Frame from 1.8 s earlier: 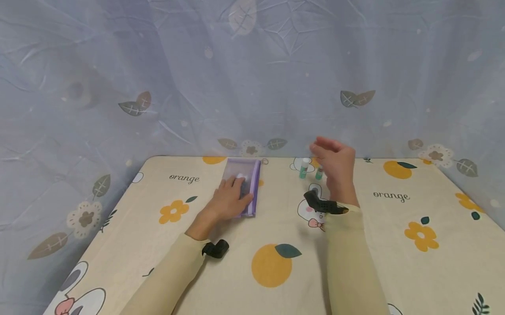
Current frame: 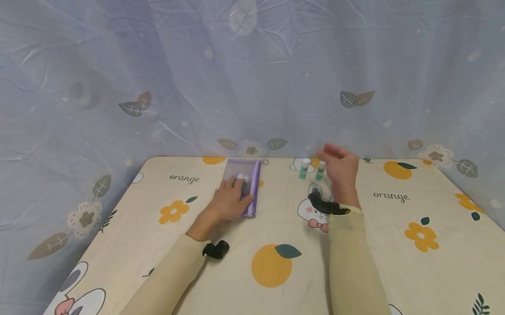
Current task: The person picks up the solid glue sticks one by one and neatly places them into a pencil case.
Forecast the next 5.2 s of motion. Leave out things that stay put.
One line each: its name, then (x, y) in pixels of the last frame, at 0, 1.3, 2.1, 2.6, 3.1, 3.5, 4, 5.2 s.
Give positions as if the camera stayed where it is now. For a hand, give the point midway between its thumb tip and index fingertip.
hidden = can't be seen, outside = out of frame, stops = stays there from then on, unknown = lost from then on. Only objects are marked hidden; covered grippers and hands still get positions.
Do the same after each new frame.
green glue stick with white cap: (320, 171) (320, 169) (321, 168) (321, 167) (323, 162) (324, 157) (325, 152) (324, 145)
right hand: (320, 148) (320, 161) (318, 167) (318, 167) (319, 162) (321, 158) (322, 151) (322, 142)

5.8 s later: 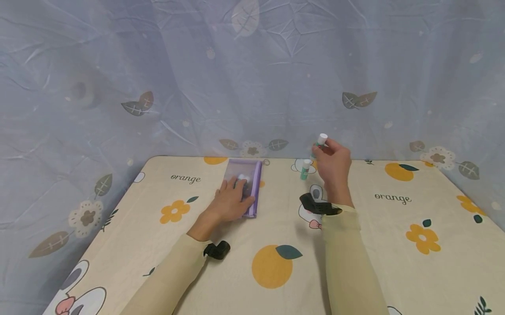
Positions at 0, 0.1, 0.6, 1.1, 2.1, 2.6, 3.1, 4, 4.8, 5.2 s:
green glue stick with white cap: (320, 144) (318, 143) (311, 142) (306, 142) (294, 142) (290, 143) (285, 144) (273, 147) (269, 152) (269, 155)
right hand: (316, 142) (314, 142) (306, 143) (300, 143) (289, 144) (285, 144) (280, 145) (268, 148) (266, 153) (266, 155)

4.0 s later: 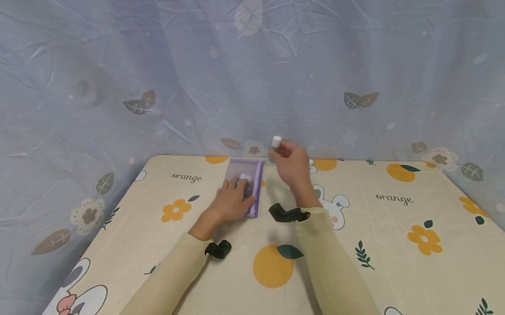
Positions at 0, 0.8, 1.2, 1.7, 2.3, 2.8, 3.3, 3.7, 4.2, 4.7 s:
green glue stick with white cap: (275, 146) (271, 151) (270, 155) (270, 159) (268, 166) (268, 169) (267, 172) (265, 174) stops
right hand: (270, 148) (267, 152) (267, 155) (266, 158) (266, 166) (265, 170) (264, 172) (263, 174) (262, 175) (259, 176)

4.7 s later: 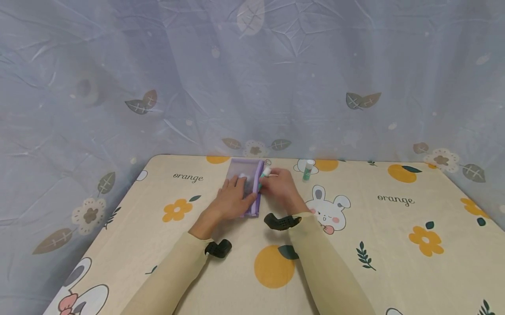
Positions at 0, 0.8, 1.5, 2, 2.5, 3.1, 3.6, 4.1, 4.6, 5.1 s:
green glue stick with white cap: (264, 177) (251, 183) stops
right hand: (260, 177) (255, 179) (255, 186) (256, 184) (262, 179) (268, 167) (268, 159) (271, 152) (272, 149) (274, 146)

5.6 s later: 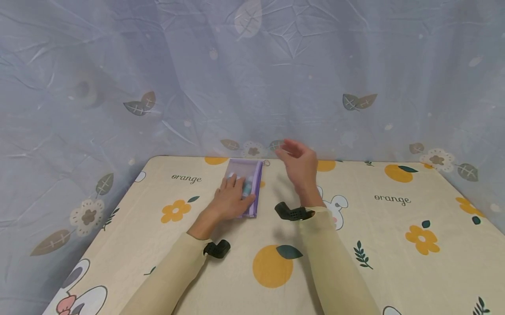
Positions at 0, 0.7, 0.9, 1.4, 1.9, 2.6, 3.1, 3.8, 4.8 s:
right hand: (280, 145) (301, 141) (309, 141) (314, 141) (312, 144) (307, 154) (305, 160) (303, 166) (303, 167)

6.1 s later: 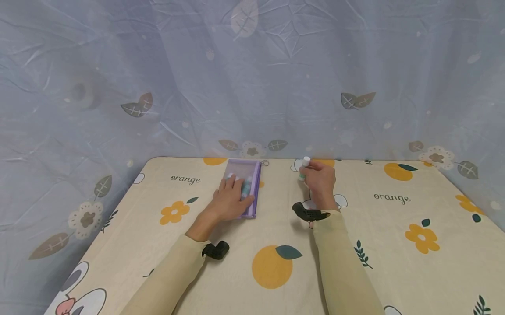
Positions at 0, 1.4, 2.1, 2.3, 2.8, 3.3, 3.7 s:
green glue stick with white cap: (304, 167) (294, 165) (284, 166) (282, 166) (274, 168) (265, 171) (264, 173)
right hand: (302, 165) (292, 164) (282, 164) (279, 164) (271, 166) (264, 169) (262, 170)

